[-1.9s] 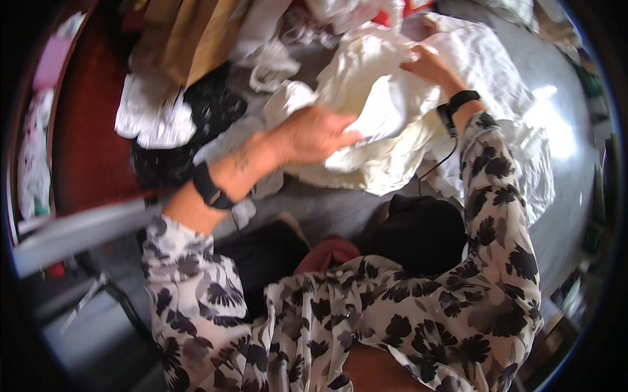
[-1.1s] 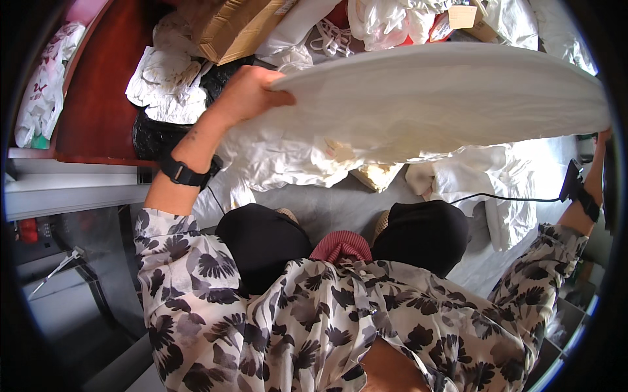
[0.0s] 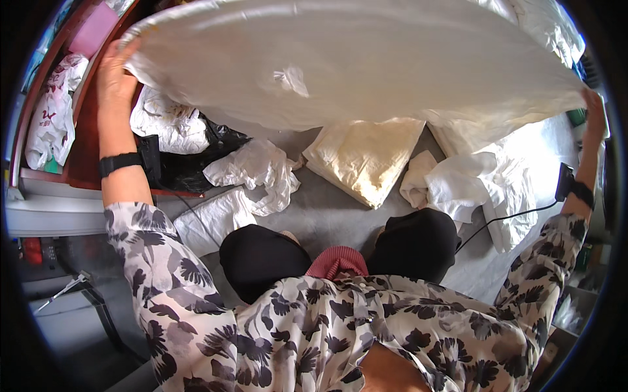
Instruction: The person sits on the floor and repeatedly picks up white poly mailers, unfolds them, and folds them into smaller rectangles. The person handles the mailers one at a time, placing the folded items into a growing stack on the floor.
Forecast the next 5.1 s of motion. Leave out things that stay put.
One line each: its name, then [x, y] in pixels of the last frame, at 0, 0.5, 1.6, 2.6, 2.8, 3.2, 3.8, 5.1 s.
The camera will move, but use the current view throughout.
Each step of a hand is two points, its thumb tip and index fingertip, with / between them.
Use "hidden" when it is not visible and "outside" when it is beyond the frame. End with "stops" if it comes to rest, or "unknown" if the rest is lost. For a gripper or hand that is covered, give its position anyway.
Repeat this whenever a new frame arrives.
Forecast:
smooth white cloth sheet: [348, 64] [359, 81] [401, 130] [425, 81] [407, 99] [408, 92] [407, 93] [385, 129]
left hand: [131, 41]/[127, 36] [148, 88]/[144, 83] outside [290, 125]/[288, 100] [273, 41]/[273, 33] outside outside [294, 105]/[293, 104]
right hand: [582, 96]/[585, 88] [586, 137]/[585, 135] outside unknown

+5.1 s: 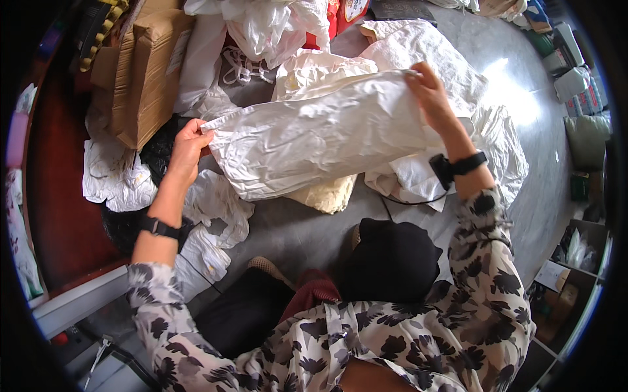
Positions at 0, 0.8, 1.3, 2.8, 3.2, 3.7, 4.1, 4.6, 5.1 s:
smooth white cloth sheet: [319, 132] [320, 138] [320, 141] [328, 122] [318, 124] [319, 125] [319, 129] [318, 122] [295, 124]
left hand: [215, 134]/[214, 133] [233, 143]/[232, 143] [230, 141]/[228, 143] [238, 139]/[234, 141] [283, 134]/[266, 117] [304, 148]/[292, 127] [251, 149]/[250, 149] [252, 137]/[252, 133] [214, 159]/[206, 149]
right hand: [408, 81]/[408, 81] [369, 73]/[370, 74] [385, 105]/[374, 104] [416, 115]/[414, 117] [342, 139]/[324, 118] [372, 84]/[374, 64] [405, 122]/[402, 134] [400, 119]/[398, 123] [403, 29]/[398, 23]

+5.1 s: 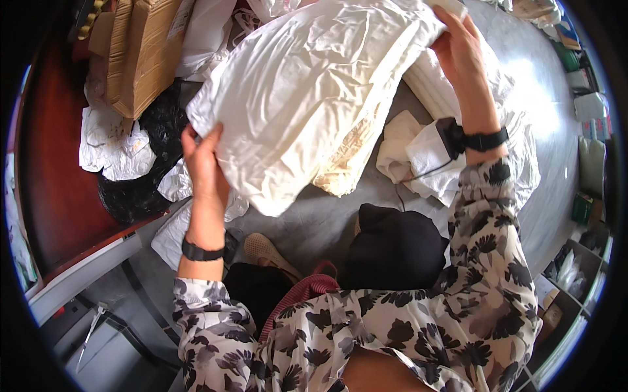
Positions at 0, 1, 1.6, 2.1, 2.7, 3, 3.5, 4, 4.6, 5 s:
smooth white cloth sheet: [309, 93] [331, 96] [339, 106] [326, 106] stops
white terry towel: hidden hidden hidden [97, 141] [97, 141] [94, 137] [103, 132] [94, 180] [111, 206] [91, 205]
left hand: [217, 125]/[209, 114] [325, 171]/[324, 133] [345, 186]/[355, 139] [327, 136]/[308, 99] [149, 126]/[145, 124] [115, 131]/[109, 135] [93, 142]/[94, 137] [43, 185]/[38, 172] [66, 191]/[61, 176] [64, 198]/[65, 188]
right hand: [437, 11]/[431, 4] [348, 113]/[333, 89] [344, 52]/[336, 37] [373, 102]/[362, 74] [314, 137]/[308, 107] [319, 136]/[313, 107] [303, 139]/[297, 111] [289, 132]/[288, 110] [163, 125]/[156, 101] [196, 80]/[172, 74]

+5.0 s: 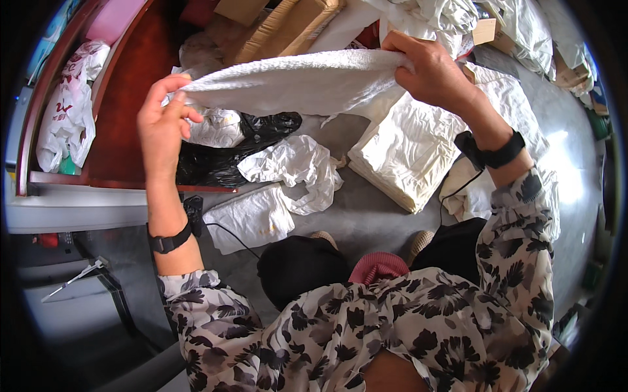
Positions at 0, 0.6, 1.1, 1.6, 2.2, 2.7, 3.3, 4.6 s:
white terry towel: [299, 83] [409, 139] [402, 118] [397, 155] [393, 155] [377, 152] [242, 229] [285, 225]
left hand: [180, 92]/[188, 82] [289, 50]/[297, 49] [344, 60]/[344, 55] [329, 175]/[333, 170] [363, 120]/[359, 113] [323, 158]/[323, 145] [180, 277]/[167, 266] [255, 131]/[250, 130]
right hand: [402, 62]/[387, 49] [485, 70]/[484, 66] [466, 83]/[468, 81] [447, 198]/[449, 193] [441, 137]/[443, 131] [445, 149]/[446, 139] [311, 180]/[297, 172] [385, 136]/[386, 115]

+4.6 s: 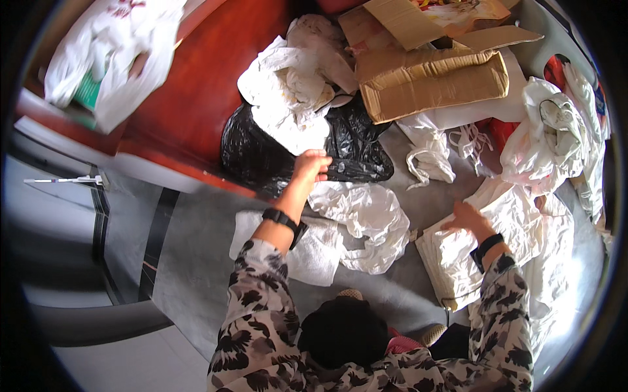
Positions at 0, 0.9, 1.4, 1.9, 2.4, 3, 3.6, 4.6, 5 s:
yellow-stained white cloth: [294, 103] [309, 95] [317, 108] [340, 227] [359, 266] [415, 260] [459, 295] [418, 296] [347, 371]
small crumpled white cloth: [265, 76] [275, 69] [240, 81] [182, 270] [172, 264] [311, 213] [331, 261] stops
left hand: [329, 159]/[323, 154] [301, 93]/[289, 95] [264, 128]/[262, 109] [208, 274]/[225, 254] [217, 233]/[229, 208] [294, 191]/[302, 197] [392, 261]/[397, 195] [276, 200]/[273, 192] [363, 218]/[368, 194]
right hand: [444, 228]/[454, 207] [434, 233]/[448, 210] [435, 223]/[445, 202] [373, 233]/[382, 183] [419, 219]/[416, 215] [456, 225]/[450, 219] [478, 227]/[463, 210] [510, 183]/[505, 184] [392, 282]/[411, 229]

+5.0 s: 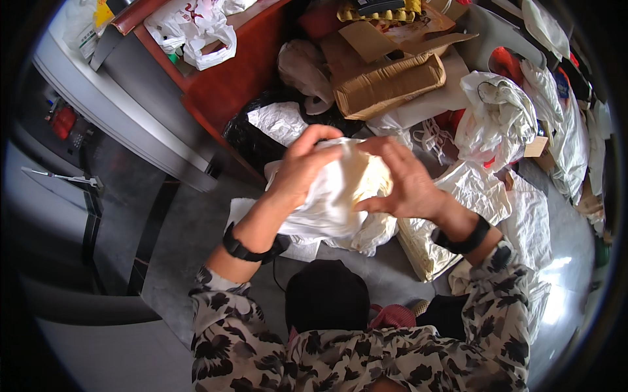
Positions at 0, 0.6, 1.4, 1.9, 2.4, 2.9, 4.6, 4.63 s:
yellow-stained white cloth: [334, 196] [357, 178] [458, 152] [451, 178] [440, 165] [430, 177] [500, 191] [509, 194]
left hand: [336, 151]/[339, 139] [350, 120]/[347, 97] [341, 152]/[333, 148] [328, 176]/[321, 178] [302, 179]/[289, 172] [433, 67]/[433, 74] [377, 95]/[389, 60] [378, 78]/[388, 47]
right hand: [363, 200]/[367, 149] [374, 221]/[377, 175] [548, 118]/[542, 109] [553, 144]/[550, 141] [535, 127]/[530, 126] [447, 108]/[437, 106] [571, 215]/[570, 213] [580, 218]/[580, 215]

